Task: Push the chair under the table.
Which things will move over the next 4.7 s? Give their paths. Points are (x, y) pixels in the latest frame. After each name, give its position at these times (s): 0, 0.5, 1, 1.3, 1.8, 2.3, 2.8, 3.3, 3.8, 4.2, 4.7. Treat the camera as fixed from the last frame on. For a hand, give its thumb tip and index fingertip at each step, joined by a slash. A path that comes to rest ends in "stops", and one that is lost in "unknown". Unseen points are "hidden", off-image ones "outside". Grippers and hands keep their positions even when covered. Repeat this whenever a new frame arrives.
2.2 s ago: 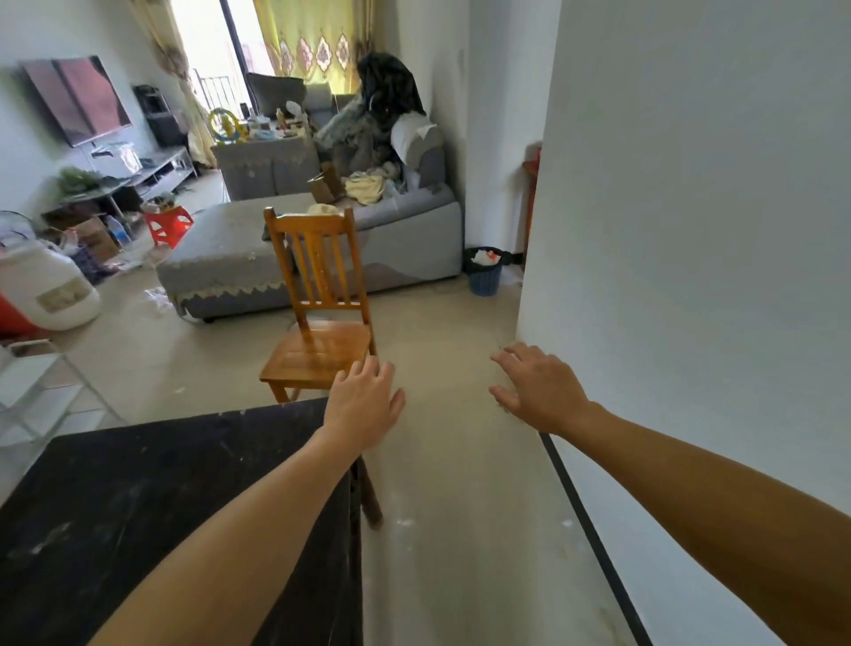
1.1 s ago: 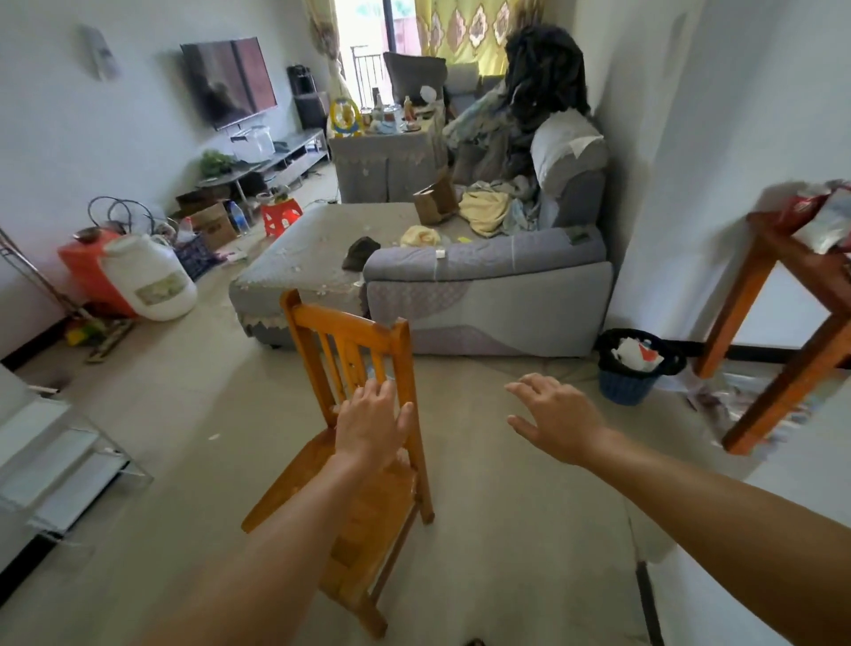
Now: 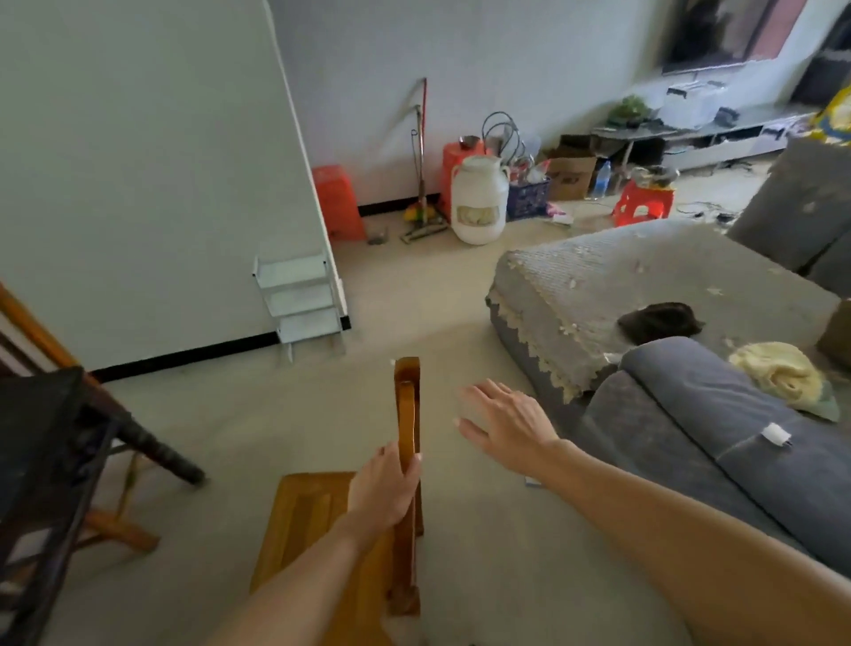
wooden slat-back chair: (386, 539) (359, 518) (379, 530) (375, 529) (339, 496) (266, 483) (199, 496) (152, 521) (100, 547) (80, 543) (83, 530)
left hand: (418, 450)/(408, 451) (417, 434)/(400, 434) (413, 456)/(390, 491) (400, 497)/(406, 552) (335, 451)/(355, 493) (222, 441)/(245, 475) (106, 496)/(136, 511) (11, 551)/(44, 564) outside outside outside
right hand: (457, 415)/(458, 388) (367, 375)/(371, 372) (371, 380)/(382, 385) (370, 376)/(380, 383) (307, 350)/(317, 355) (214, 348)/(236, 350) (125, 374)/(154, 368) (68, 407)/(100, 399) (4, 431)/(28, 427) outside/(14, 430) (1, 434)/(30, 426)

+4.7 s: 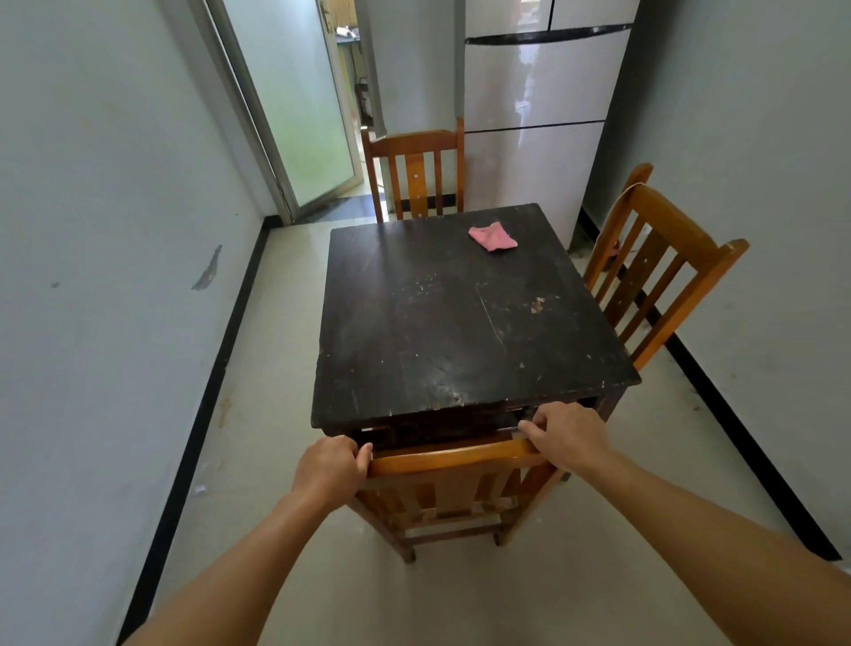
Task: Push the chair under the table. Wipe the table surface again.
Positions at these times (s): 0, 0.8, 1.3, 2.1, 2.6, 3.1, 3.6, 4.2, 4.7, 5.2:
wooden slat-back chair: (449, 489) (478, 395) stops
pink cloth: (492, 237) (492, 237) (492, 237) (491, 234) (523, 277) (537, 279) (526, 297) (512, 306) (505, 310) (527, 310)
left hand: (372, 440)/(363, 468) (562, 309)/(550, 318) (527, 294)/(511, 295) (513, 315)/(489, 325) (514, 319)/(489, 324) (504, 295)/(509, 297) (523, 313)/(513, 303) (495, 336)/(476, 333) (497, 354)/(473, 357) (501, 348)/(479, 340)
right hand: (516, 417)/(532, 431) (646, 318)/(649, 320) (577, 262)/(574, 259) (507, 247)/(507, 238) (548, 282)/(534, 274) (559, 260)/(549, 261) (530, 283)/(530, 274) (514, 313)/(519, 312) (512, 340)/(490, 322) (536, 324)/(519, 315)

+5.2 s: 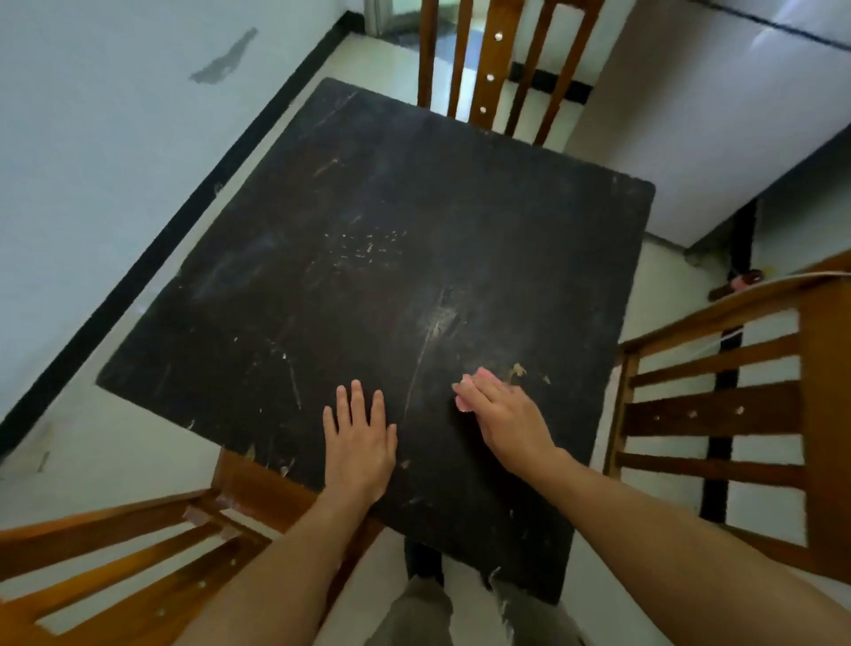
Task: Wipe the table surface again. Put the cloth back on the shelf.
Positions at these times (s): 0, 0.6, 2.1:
pink cloth: (475, 389) outside outside
left hand: (395, 421)/(380, 386) outside outside
right hand: (474, 416)/(458, 388) outside outside

